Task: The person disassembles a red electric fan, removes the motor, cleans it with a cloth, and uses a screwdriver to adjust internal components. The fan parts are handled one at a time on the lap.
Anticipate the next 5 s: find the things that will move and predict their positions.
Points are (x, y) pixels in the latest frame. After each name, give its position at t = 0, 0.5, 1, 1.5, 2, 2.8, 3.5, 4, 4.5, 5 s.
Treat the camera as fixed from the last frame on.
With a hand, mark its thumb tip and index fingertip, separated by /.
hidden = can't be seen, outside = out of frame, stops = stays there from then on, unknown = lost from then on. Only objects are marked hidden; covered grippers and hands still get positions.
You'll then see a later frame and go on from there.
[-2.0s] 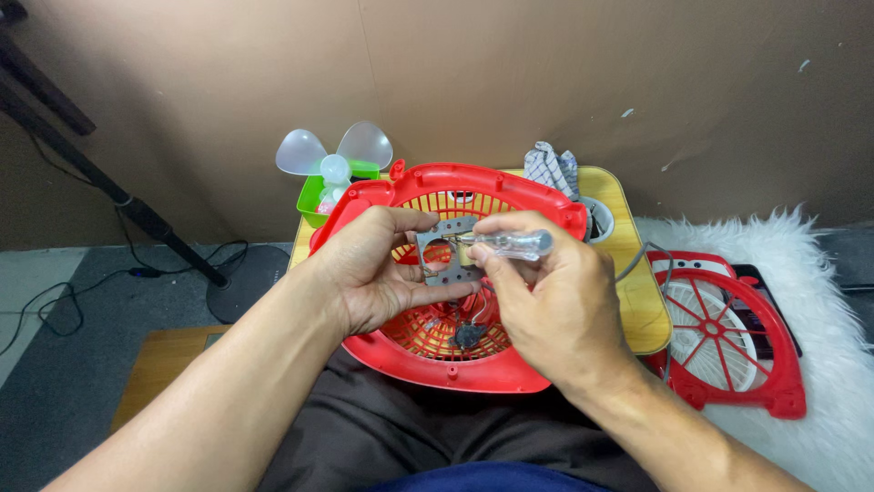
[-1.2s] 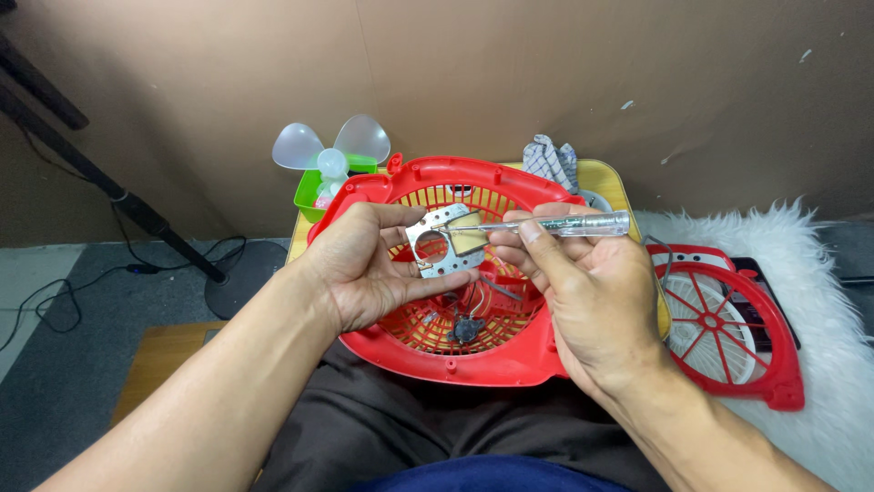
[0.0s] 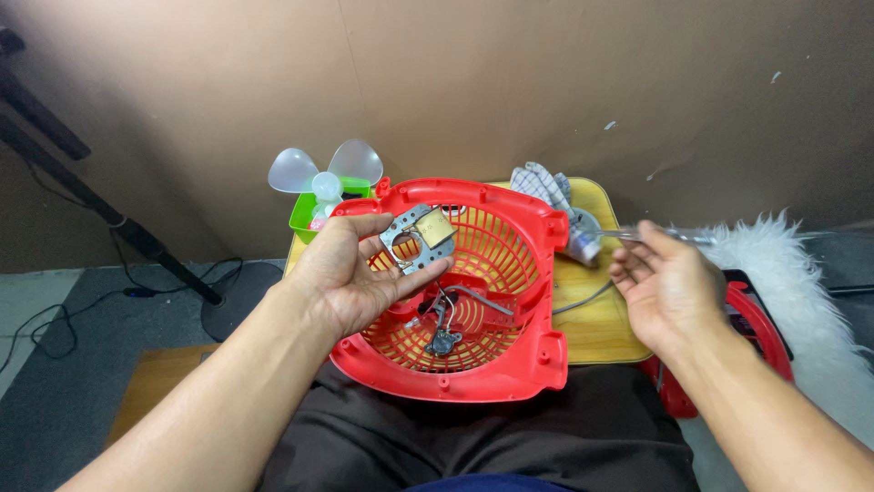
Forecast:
metal motor stator with yellow coil: (419, 238) (424, 239) (423, 238) (426, 239) (429, 242) (444, 242) stops
clear-handled screwdriver: (662, 238) (716, 180) (713, 199) (596, 233) (572, 129) (557, 230) (565, 231) (554, 251) (536, 275) (534, 263)
checkered cloth: (554, 202) (601, 272) (601, 272) (582, 272) (559, 209) (553, 194) stops
left hand: (387, 217)/(413, 223) (390, 216)/(422, 222) (389, 216)/(419, 221) (393, 214)/(424, 220) (393, 215)/(428, 223) (403, 222)/(438, 239) stops
right hand: (645, 226)/(643, 229) (700, 168)/(701, 172) (699, 186)/(686, 186) (576, 249)/(587, 249) (560, 134)/(550, 141) (531, 231)/(532, 223) (532, 230)/(535, 222) (518, 251)/(520, 243) (499, 273)/(508, 251) (502, 264)/(515, 244)

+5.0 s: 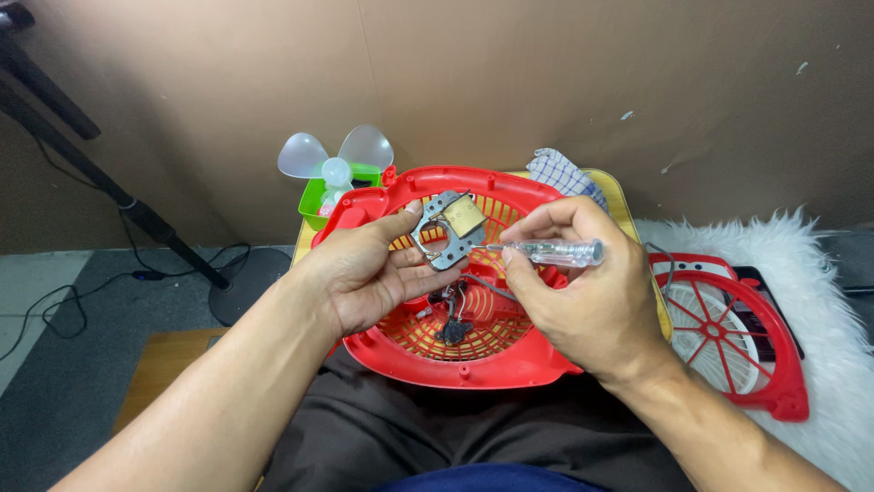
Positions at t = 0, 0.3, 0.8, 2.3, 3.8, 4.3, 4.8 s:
clear-handled screwdriver: (541, 251) (544, 251) (552, 245) (522, 224) (527, 249) (543, 240) (569, 226)
left hand: (410, 206)/(442, 222) (411, 206)/(443, 221) (410, 204)/(443, 221) (417, 209)/(447, 219) (404, 213)/(435, 229) (408, 213)/(441, 231) (433, 228)/(431, 230)
right hand: (508, 252)/(522, 231) (508, 253)/(524, 230) (522, 246)/(525, 231) (481, 215)/(519, 242) (490, 253)/(499, 251) (519, 232)/(506, 244) (583, 163)/(547, 212)

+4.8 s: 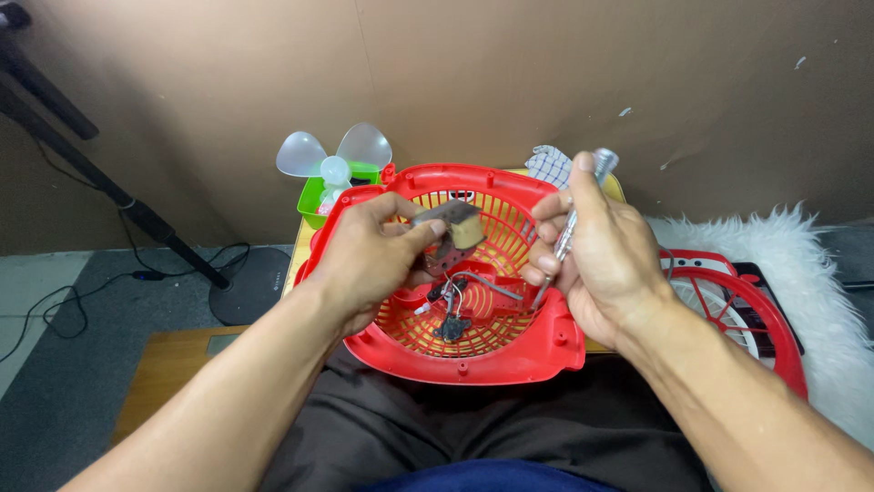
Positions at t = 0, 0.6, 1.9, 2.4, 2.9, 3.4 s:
metal motor stator with yellow coil: (452, 232) (473, 233) (465, 246) (463, 240) stops
clear-handled screwdriver: (571, 225) (555, 216) (539, 218) (515, 239) (518, 250) (515, 242)
left hand: (434, 228)/(432, 229) (459, 244)/(457, 226) (449, 223)/(448, 227) (451, 224)/(446, 222) stops
right hand: (584, 162)/(548, 211) (514, 230)/(508, 235) (499, 221)/(504, 216) (491, 245)/(506, 213) (511, 258)/(520, 246) (504, 245)/(518, 242)

